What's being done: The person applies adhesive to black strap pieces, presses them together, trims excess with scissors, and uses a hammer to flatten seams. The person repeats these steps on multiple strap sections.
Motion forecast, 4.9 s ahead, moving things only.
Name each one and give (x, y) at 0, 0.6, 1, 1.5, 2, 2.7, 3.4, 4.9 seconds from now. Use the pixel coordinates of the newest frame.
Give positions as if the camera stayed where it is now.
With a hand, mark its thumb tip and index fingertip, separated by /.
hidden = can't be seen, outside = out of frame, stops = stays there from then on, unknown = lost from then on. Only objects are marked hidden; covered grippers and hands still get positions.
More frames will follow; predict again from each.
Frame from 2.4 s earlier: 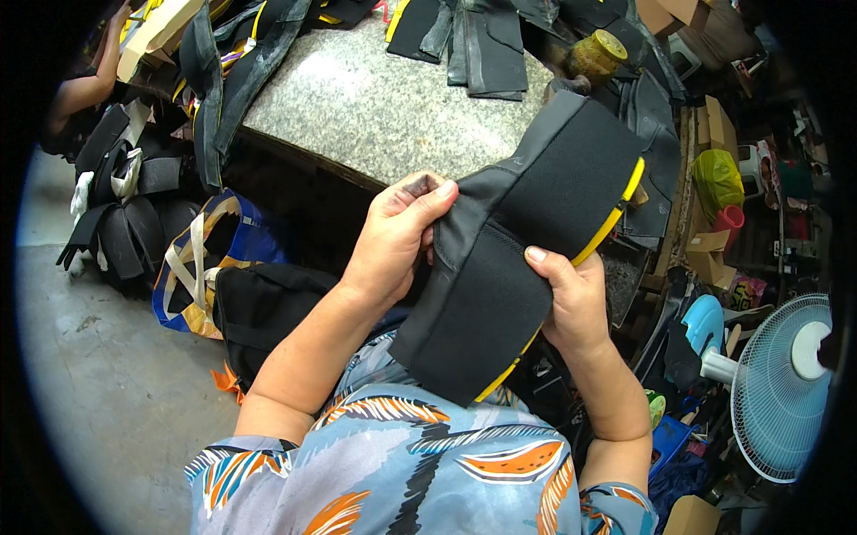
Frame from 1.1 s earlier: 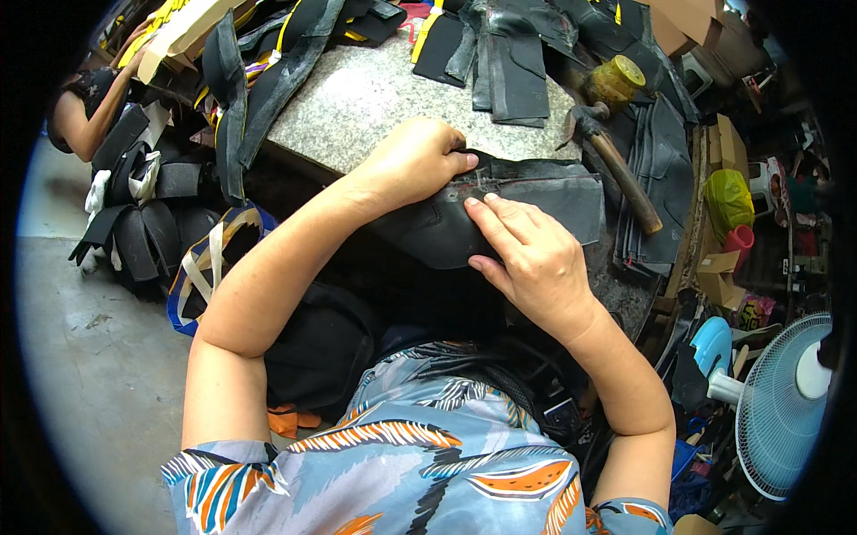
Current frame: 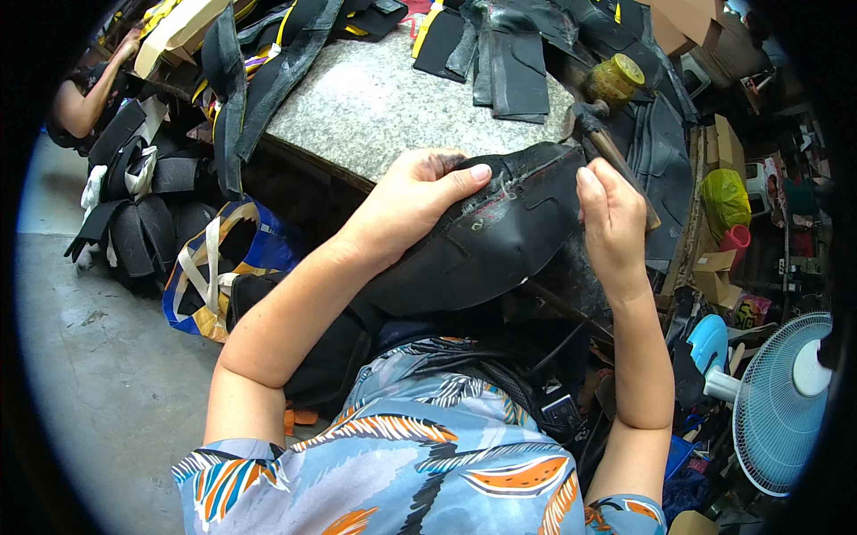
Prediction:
black strap piece with yellow trim: (489, 227) (506, 233) (527, 238) (532, 245) (535, 224) (538, 258) (546, 249) (540, 238)
left hand: (490, 167)/(500, 179) (517, 212)/(514, 186) (537, 219)/(533, 192) (542, 231)/(541, 212) (538, 226)/(539, 218) (556, 239)/(563, 233) (563, 224)/(563, 212) (554, 255)/(559, 256)
right hand: (577, 167)/(581, 191) (532, 234)/(541, 205) (565, 229)/(564, 199) (563, 215)/(569, 213) (546, 245)/(571, 219) (574, 235)/(568, 227) (569, 222)/(575, 213) (573, 250)/(570, 239)

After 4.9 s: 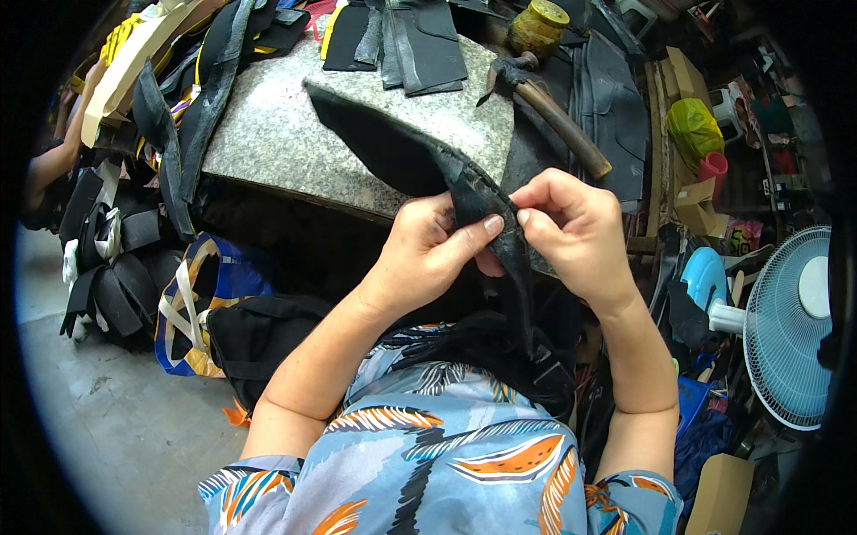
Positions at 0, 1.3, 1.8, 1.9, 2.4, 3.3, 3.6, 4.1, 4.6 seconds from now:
black strap piece with yellow trim: (478, 207) (486, 169) (482, 174) (478, 170) (478, 172) (434, 159) (446, 190) (476, 178) (485, 178)
left hand: (495, 222)/(504, 221) (500, 176)/(498, 185) (494, 184)/(495, 186) (492, 181)/(493, 183) (491, 189)/(492, 183) (448, 178)/(448, 187) (436, 159)/(444, 156) (488, 190)/(431, 138) (503, 193)/(489, 169)
right hand: (518, 212)/(513, 201) (511, 166)/(514, 167) (502, 166)/(506, 162) (502, 163)/(506, 160) (497, 165)/(504, 164) (462, 154)/(466, 150) (476, 179)/(489, 167) (518, 180)/(508, 181) (536, 198)/(522, 186)

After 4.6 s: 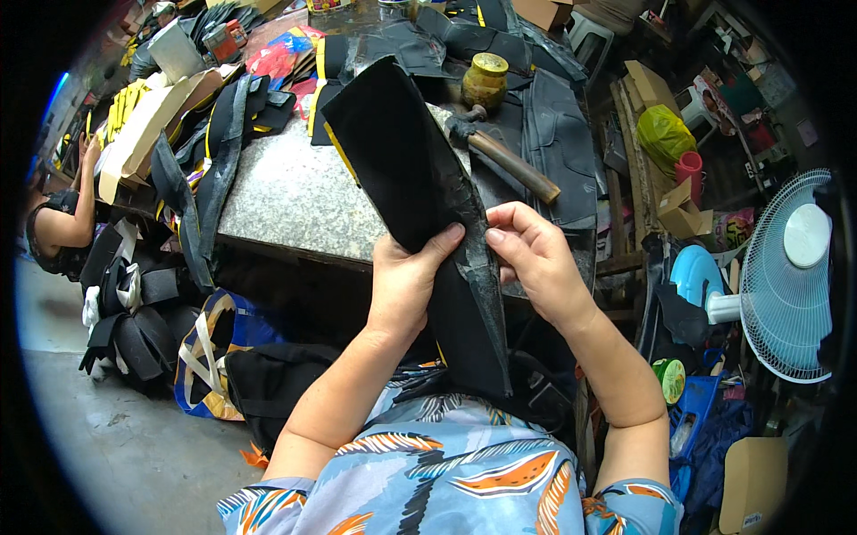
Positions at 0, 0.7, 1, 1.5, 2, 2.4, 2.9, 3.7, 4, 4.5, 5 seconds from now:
black strap piece with yellow trim: (445, 221) (437, 210) (439, 210) (438, 209) (439, 213) (435, 215) (439, 223) (438, 211) (448, 225) (429, 199) (441, 201)
left hand: (460, 230)/(449, 213) (450, 218)/(448, 223) (451, 218)/(451, 223) (449, 214)/(453, 217) (456, 217)/(451, 222) (451, 221)/(452, 223) (458, 234)/(454, 236) (453, 223)/(413, 203) (467, 240)/(454, 197) (445, 197)/(439, 186) (448, 190)/(444, 184)
right hand: (487, 229)/(476, 222) (463, 214)/(470, 204) (462, 213)/(462, 210) (458, 202)/(460, 204) (459, 214)/(461, 219) (461, 206)/(459, 212) (464, 223)/(466, 223) (465, 214)/(464, 215) (491, 249)/(488, 236) (706, 328)/(711, 329) (706, 341)/(718, 352)

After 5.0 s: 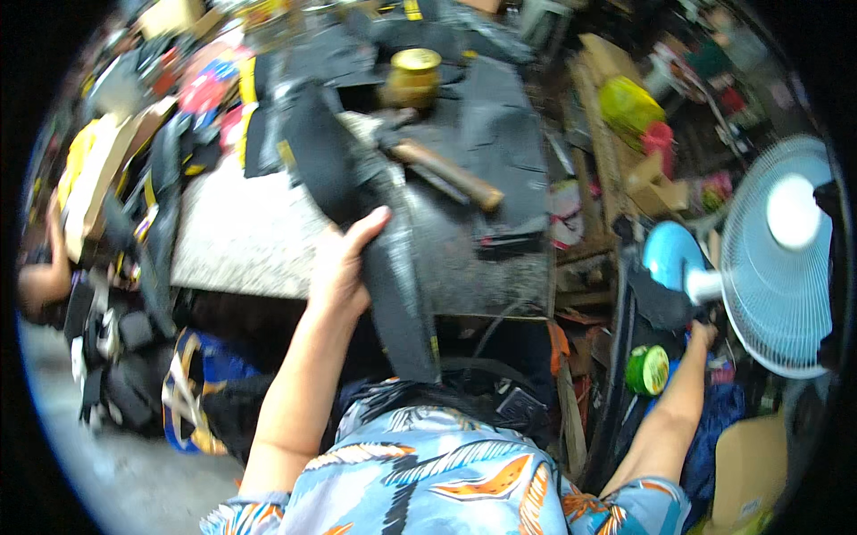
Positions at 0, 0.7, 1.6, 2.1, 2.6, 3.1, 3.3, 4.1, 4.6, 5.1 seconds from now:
black strap piece with yellow trim: (375, 221) (349, 223) (277, 266) (302, 260) (290, 267) (244, 310) (244, 314) (275, 284) (292, 293) (304, 293)
scissors with red and blue handles: hidden (682, 368) (404, 328) (403, 317) (413, 309) (421, 281) (417, 309) (410, 315) (431, 306) (429, 328)
left hand: (378, 211)/(378, 201) (357, 219)/(363, 211) (288, 264)/(277, 238) (305, 257)/(318, 249) (292, 269)/(294, 253) (246, 286)/(257, 273) (240, 282)/(258, 267) (290, 286)/(259, 269) (312, 292)/(290, 270) (313, 291)/(313, 284)
right hand: (691, 316)/(705, 325) (684, 370)/(682, 361) (418, 380)/(412, 337) (409, 363)/(419, 319) (425, 355)/(426, 302) (443, 354)/(439, 306) (414, 388)/(428, 316) (427, 371)/(429, 301) (432, 378)/(444, 306) (443, 389)/(448, 320)

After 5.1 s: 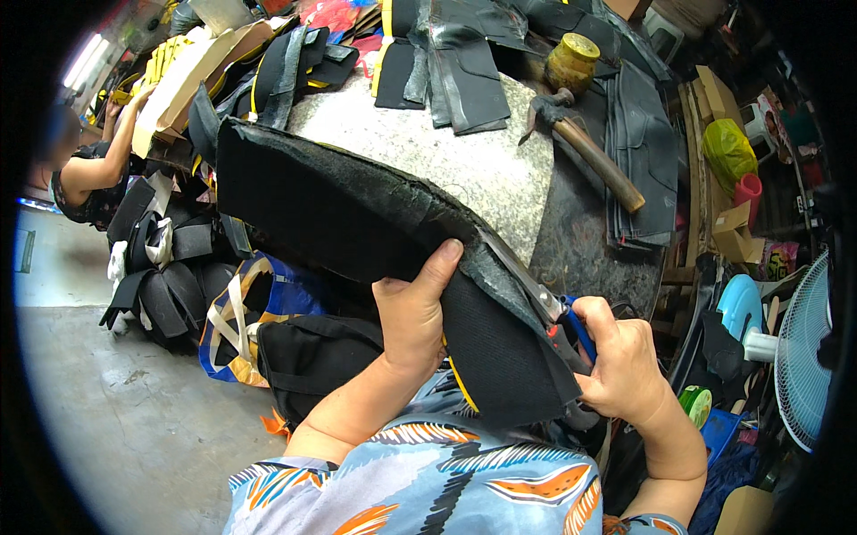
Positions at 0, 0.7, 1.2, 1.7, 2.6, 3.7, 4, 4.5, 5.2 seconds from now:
black strap piece with yellow trim: (435, 241) (437, 245) (445, 254) (452, 258) (467, 261) (474, 272) (474, 272) (478, 278) (480, 279)
left hand: (449, 242)/(446, 234) (450, 247)/(445, 236) (452, 255)/(455, 249) (459, 259)/(468, 260) (476, 265)/(479, 258) (488, 275)/(497, 269) (489, 277)/(498, 272) (490, 283)/(504, 285) (487, 286)/(506, 292)

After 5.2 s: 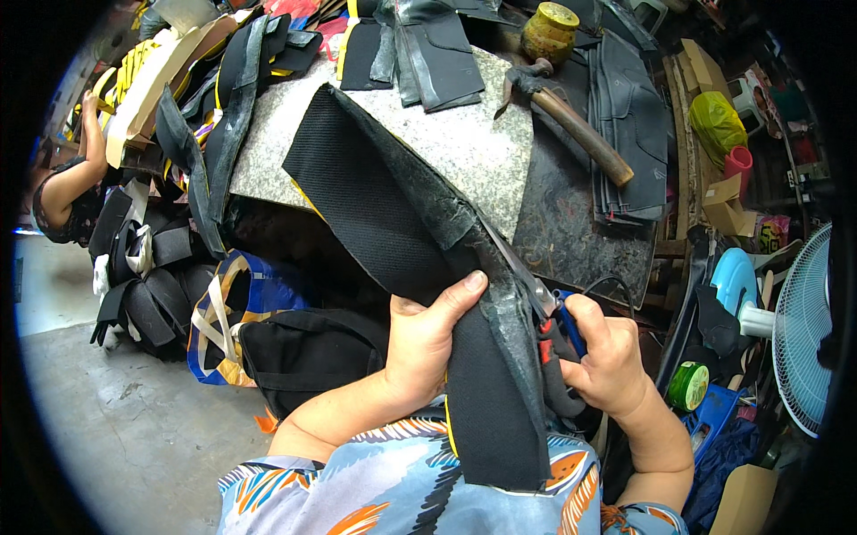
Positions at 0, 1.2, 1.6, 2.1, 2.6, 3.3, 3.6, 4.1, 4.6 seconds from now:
black strap piece with yellow trim: (459, 263) (472, 273) (472, 274) (427, 265) (407, 216) (422, 229) (417, 222) (405, 220) (459, 184)
scissors with red and blue handles: (544, 305) (547, 305) (549, 305) (606, 257) (720, 363) hidden hidden hidden hidden
left hand: (467, 271)/(488, 276) (474, 281)/(504, 285) (486, 285)/(506, 288) (411, 246)/(442, 264) (367, 182)/(439, 214) (425, 204)/(474, 198) (421, 195)/(470, 195) (421, 190)/(458, 185) (459, 187)/(441, 143)
right hand: (531, 370)/(562, 299) (527, 373)/(558, 300) (535, 365)/(566, 301) (596, 321)/(624, 286) (715, 364)/(711, 364) (745, 337)/(741, 344) (737, 340)/(733, 352) (712, 354)/(704, 367) (506, 290)/(542, 183)

